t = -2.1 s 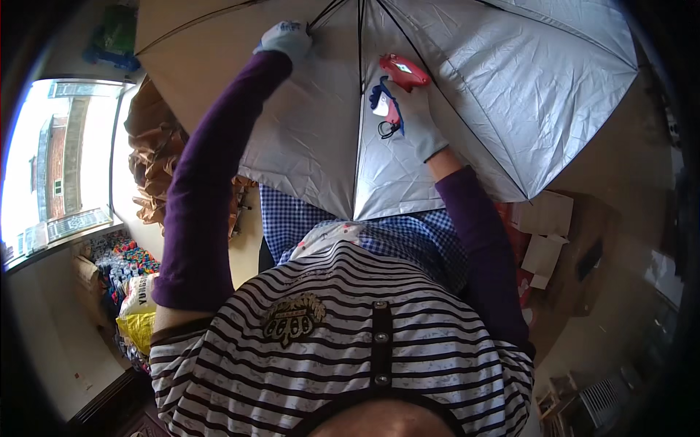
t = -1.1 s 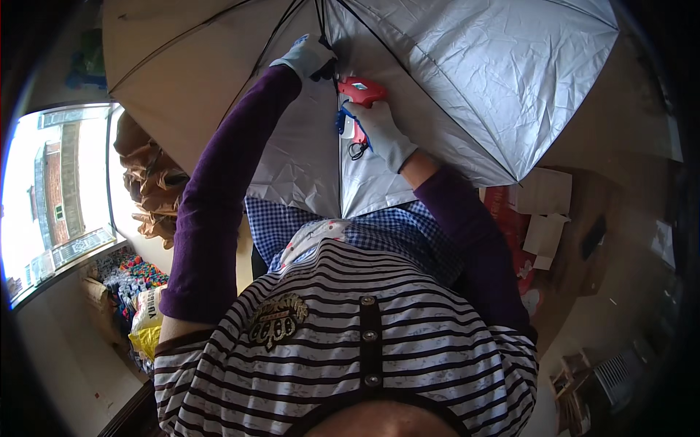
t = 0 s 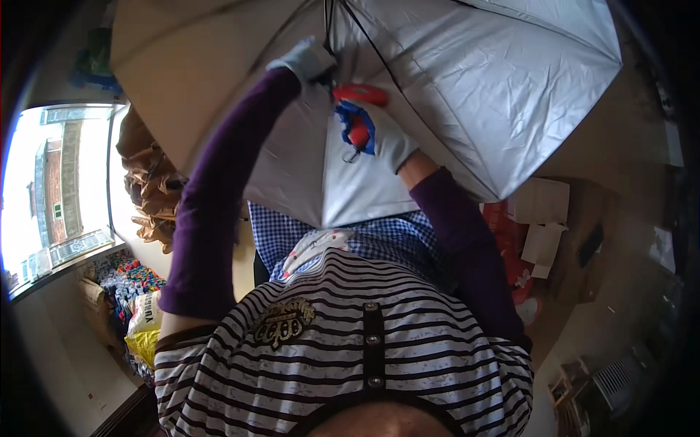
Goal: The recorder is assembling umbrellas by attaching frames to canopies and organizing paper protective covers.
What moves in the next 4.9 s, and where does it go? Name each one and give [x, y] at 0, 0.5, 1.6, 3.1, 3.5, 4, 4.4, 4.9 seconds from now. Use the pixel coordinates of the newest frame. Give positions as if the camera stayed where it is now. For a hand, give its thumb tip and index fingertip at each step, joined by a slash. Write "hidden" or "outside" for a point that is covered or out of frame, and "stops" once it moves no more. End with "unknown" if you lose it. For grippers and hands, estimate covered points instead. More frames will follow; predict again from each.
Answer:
brown umbrella with silver lining: [350, 66] [338, 79] [350, 81] [350, 75] [330, 70] [336, 86] stops
red tagging gun: [359, 104] [379, 94] [360, 116] [363, 114] [366, 94] [369, 100] [353, 116] [349, 118]
left hand: [331, 58]/[328, 56] [309, 56]/[286, 46] [340, 71]/[334, 84] [337, 73]/[339, 80] [277, 57]/[270, 54] [327, 72]/[317, 71] [332, 77]/[328, 85] [329, 81]/[323, 86]
right hand: [350, 103]/[341, 104] [363, 95]/[363, 90] [346, 124]/[349, 123] [351, 136]/[344, 127] [356, 96]/[352, 93] [352, 104]/[353, 103] [338, 119]/[341, 122] [336, 123]/[338, 126]

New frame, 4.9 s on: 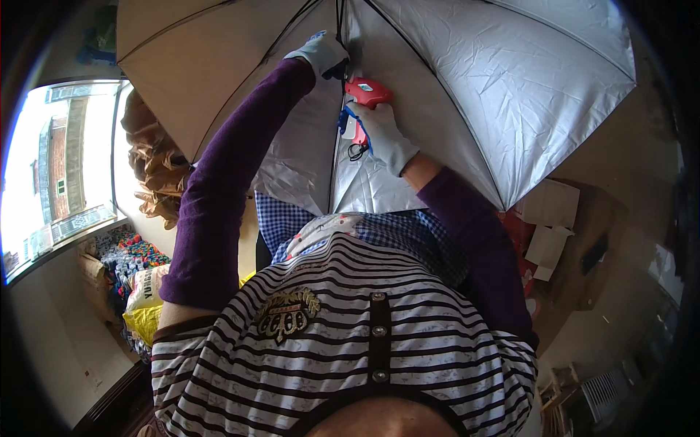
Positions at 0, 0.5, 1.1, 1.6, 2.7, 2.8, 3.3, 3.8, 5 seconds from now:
red tagging gun: [366, 98] [372, 94] [376, 97] [375, 99] [386, 78] [384, 78] [365, 95] [370, 92] [366, 96]
left hand: [347, 59]/[340, 64] [341, 68]/[339, 67] [344, 59]/[344, 60] [349, 62]/[344, 67] [350, 51]/[333, 50] [347, 50]/[335, 54] [348, 46]/[341, 57] stops
right hand: [352, 102]/[353, 106] [365, 97]/[357, 98] [372, 126]/[354, 117] [358, 110]/[353, 109] [371, 81]/[370, 77] [368, 83]/[367, 78] [351, 100]/[353, 102] [359, 94]/[360, 94] [354, 101]/[355, 108]

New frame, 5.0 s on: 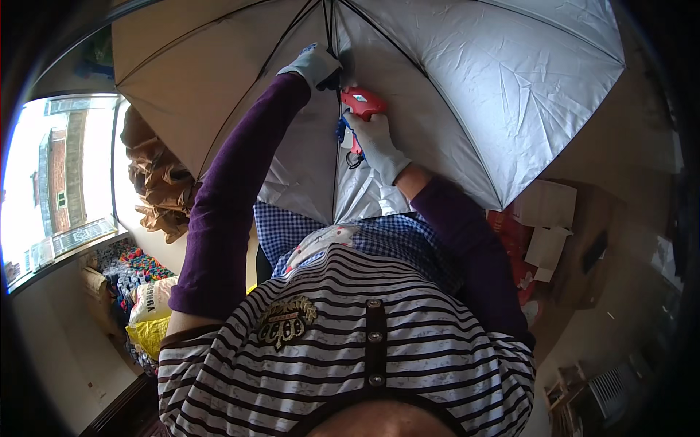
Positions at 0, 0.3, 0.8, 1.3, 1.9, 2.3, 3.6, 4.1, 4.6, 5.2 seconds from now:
brown umbrella with silver lining: [352, 68] [352, 72] [350, 70] [349, 65] [348, 74] [328, 68] [188, 11] [47, 195] [49, 263] [161, 179]
red tagging gun: [361, 108] [365, 105] [366, 104] [363, 102] [533, 188] [515, 266] hidden hidden hidden hidden
left hand: [341, 66]/[334, 75] [342, 64]/[337, 74] [338, 67]/[333, 73] [337, 73]/[332, 78] [326, 57]/[324, 61] [279, 17]/[293, 22] outside unknown
right hand: [349, 113]/[351, 120] [354, 107]/[355, 108] [353, 113]/[351, 110] [354, 102]/[344, 106] [513, 193]/[504, 181] [513, 258]/[510, 258] [477, 98]/[484, 116] [500, 143]/[498, 109] [210, 226]/[206, 250] [233, 203]/[239, 211]

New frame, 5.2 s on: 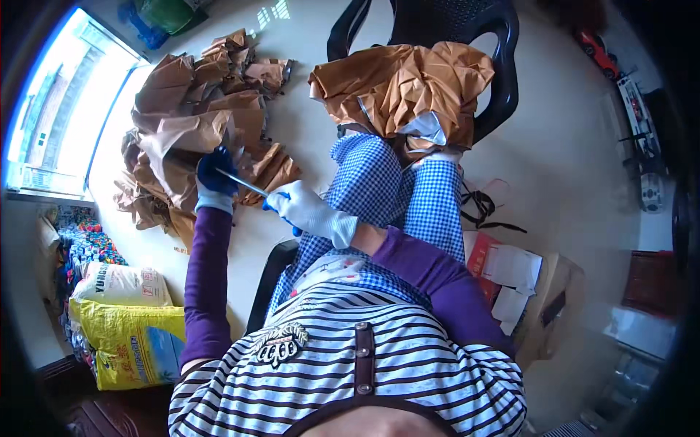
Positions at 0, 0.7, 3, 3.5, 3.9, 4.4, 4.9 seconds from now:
brown umbrella with silver lining: [197, 142] [193, 153] [215, 104] [215, 104] hidden hidden hidden
crumpled brown umbrella: [399, 87] [399, 87] [421, 90] [373, 73] [319, 61] [234, 53] [302, 69]
left hand: [212, 154]/[221, 147] [196, 189]/[202, 174] [399, 54]/[393, 45] unknown
right hand: [274, 195]/[273, 206] [345, 208]/[339, 208] [419, 180]/[430, 164] [456, 125]/[472, 118] [439, 106]/[460, 101] [430, 96]/[436, 91] [363, 129]/[356, 128]

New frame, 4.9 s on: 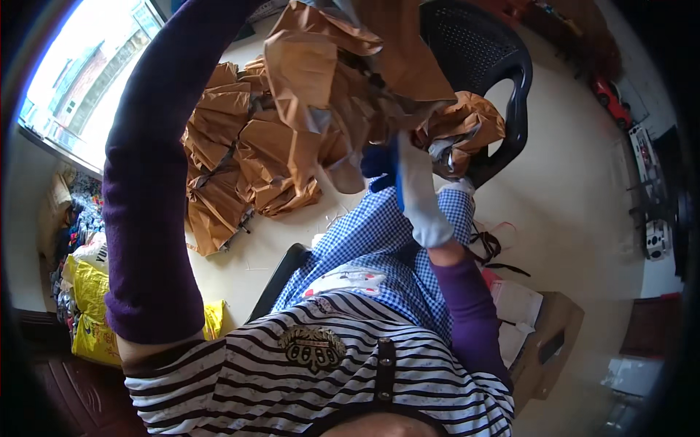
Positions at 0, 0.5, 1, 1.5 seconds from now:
crumpled brown umbrella: [350, 87] [389, 128] [315, 26] [359, 49]
left hand: outside outside [263, 103]/[269, 89] [410, 230]/[421, 219]
right hand: [395, 141]/[388, 143] [409, 151]/[376, 163] [371, 146]/[357, 130] [395, 168]/[391, 133]

